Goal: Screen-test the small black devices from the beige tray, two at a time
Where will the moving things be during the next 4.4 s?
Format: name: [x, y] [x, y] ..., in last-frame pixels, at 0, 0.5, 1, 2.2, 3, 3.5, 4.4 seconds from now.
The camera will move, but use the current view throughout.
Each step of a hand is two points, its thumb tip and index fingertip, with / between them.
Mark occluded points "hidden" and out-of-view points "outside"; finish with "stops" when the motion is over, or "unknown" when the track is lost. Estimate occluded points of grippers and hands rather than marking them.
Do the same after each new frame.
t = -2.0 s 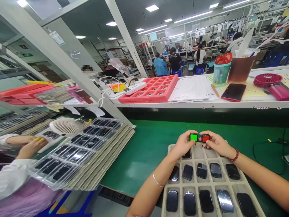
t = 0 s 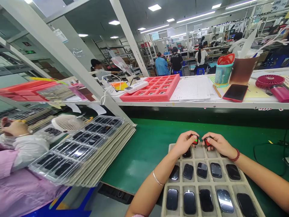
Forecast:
small black device: [195, 140] [195, 137] [196, 136] [193, 137] [194, 136] [193, 136] [192, 131]
small black device: [208, 142] [209, 140] [208, 138] [209, 141] [208, 138] [207, 138] [207, 133]
left hand: [198, 136]/[199, 137] [196, 133]/[199, 132] [198, 141]/[200, 132] [198, 138]/[198, 136] [195, 142]/[198, 133] [197, 139]/[198, 134] [196, 137]/[194, 126]
right hand: [206, 139]/[202, 139] [205, 140]/[204, 141] [205, 141]/[203, 136] [207, 138]/[203, 140] [206, 143]/[202, 135] [206, 141]/[202, 134] [209, 138]/[203, 127]

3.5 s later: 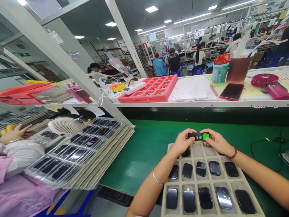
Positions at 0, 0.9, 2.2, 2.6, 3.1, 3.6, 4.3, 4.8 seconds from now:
left hand: [195, 139]/[197, 133] [194, 137]/[193, 126] [197, 140]/[198, 133] [198, 141]/[199, 133] [197, 137]/[199, 134] [198, 139]/[198, 133] stops
right hand: [205, 140]/[201, 134] [207, 137]/[202, 127] [205, 141]/[201, 135] stops

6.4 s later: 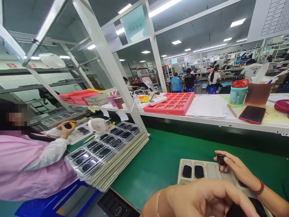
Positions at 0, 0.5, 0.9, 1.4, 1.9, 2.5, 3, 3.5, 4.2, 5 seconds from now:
small black device: [244, 210] [225, 170] [225, 156] [211, 139] [214, 141] [211, 141] [210, 143] [209, 145] [210, 142] [213, 157]
small black device: [222, 160] [279, 185] outside [243, 161] [266, 191] [231, 145] [240, 147] [251, 149] [231, 146] [227, 161]
left hand: outside [228, 184]/[226, 159] [226, 166]/[224, 146] [214, 146]/[213, 132] [217, 146]/[215, 134] [214, 145]/[216, 137] unknown
right hand: [223, 157]/[216, 153] outside/[249, 170] outside/[249, 167] [252, 161]/[233, 151] [263, 189]/[236, 167] [230, 147]/[221, 138] unknown

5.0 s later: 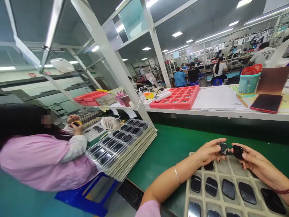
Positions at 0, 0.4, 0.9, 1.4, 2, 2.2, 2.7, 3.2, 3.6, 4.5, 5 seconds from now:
small black device: [223, 148] [224, 151] [225, 151] [223, 149] [222, 158] [223, 162] stops
small black device: [238, 152] [236, 154] [237, 154] [236, 152] [240, 158] [240, 162] [242, 166] [242, 166] [242, 166] hidden hidden
small black device: [196, 184] [196, 184] [196, 184] [196, 184] [196, 184] [196, 184] [196, 184] [222, 155] [220, 151] [220, 154] [220, 155]
small black device: hidden hidden hidden hidden hidden hidden [259, 167] [240, 154] [241, 152] [236, 156] [238, 156]
left hand: [222, 148]/[226, 140] [225, 151]/[226, 144] [227, 152]/[226, 146] [225, 149]/[225, 145] [224, 156]/[225, 156] [221, 157]/[224, 155] [193, 182]/[194, 179] [230, 157]/[227, 152] [222, 149]/[221, 142] [223, 159]/[224, 149] [226, 157]/[225, 152]
right hand: [240, 155]/[233, 145] [237, 158]/[229, 149] [237, 160]/[229, 148] [237, 156]/[230, 146] [236, 159]/[232, 158] [238, 160]/[233, 158] [256, 172]/[254, 168] [235, 154]/[231, 148] [240, 155]/[231, 145] [235, 162]/[228, 152] [236, 159]/[230, 155]

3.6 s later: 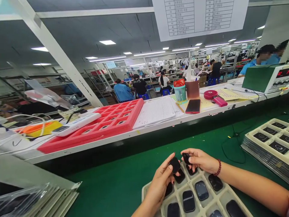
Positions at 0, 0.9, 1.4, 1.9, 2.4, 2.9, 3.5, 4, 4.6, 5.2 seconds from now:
small black device: [174, 165] [175, 168] [176, 170] [176, 171] [175, 171] [175, 169] [175, 172] stops
small black device: [186, 159] [187, 163] [188, 163] [188, 165] [188, 165] [188, 164] [187, 166] [187, 164] [187, 163] [187, 166]
left hand: [173, 164]/[173, 154] [178, 174]/[177, 161] [179, 170]/[179, 164] [179, 171]/[179, 165] [179, 171]/[179, 166] [179, 174]/[178, 164] [178, 176]/[178, 166] [178, 170]/[178, 162] [178, 175]/[178, 163] [177, 172]/[179, 166]
right hand: [188, 161]/[181, 153] [187, 170]/[181, 162] [186, 166]/[182, 164] [185, 168]/[182, 166] [186, 168]/[182, 168] [187, 170]/[182, 164] [188, 171]/[181, 165] [187, 168]/[181, 163] [186, 167]/[181, 163] [185, 166]/[181, 166]

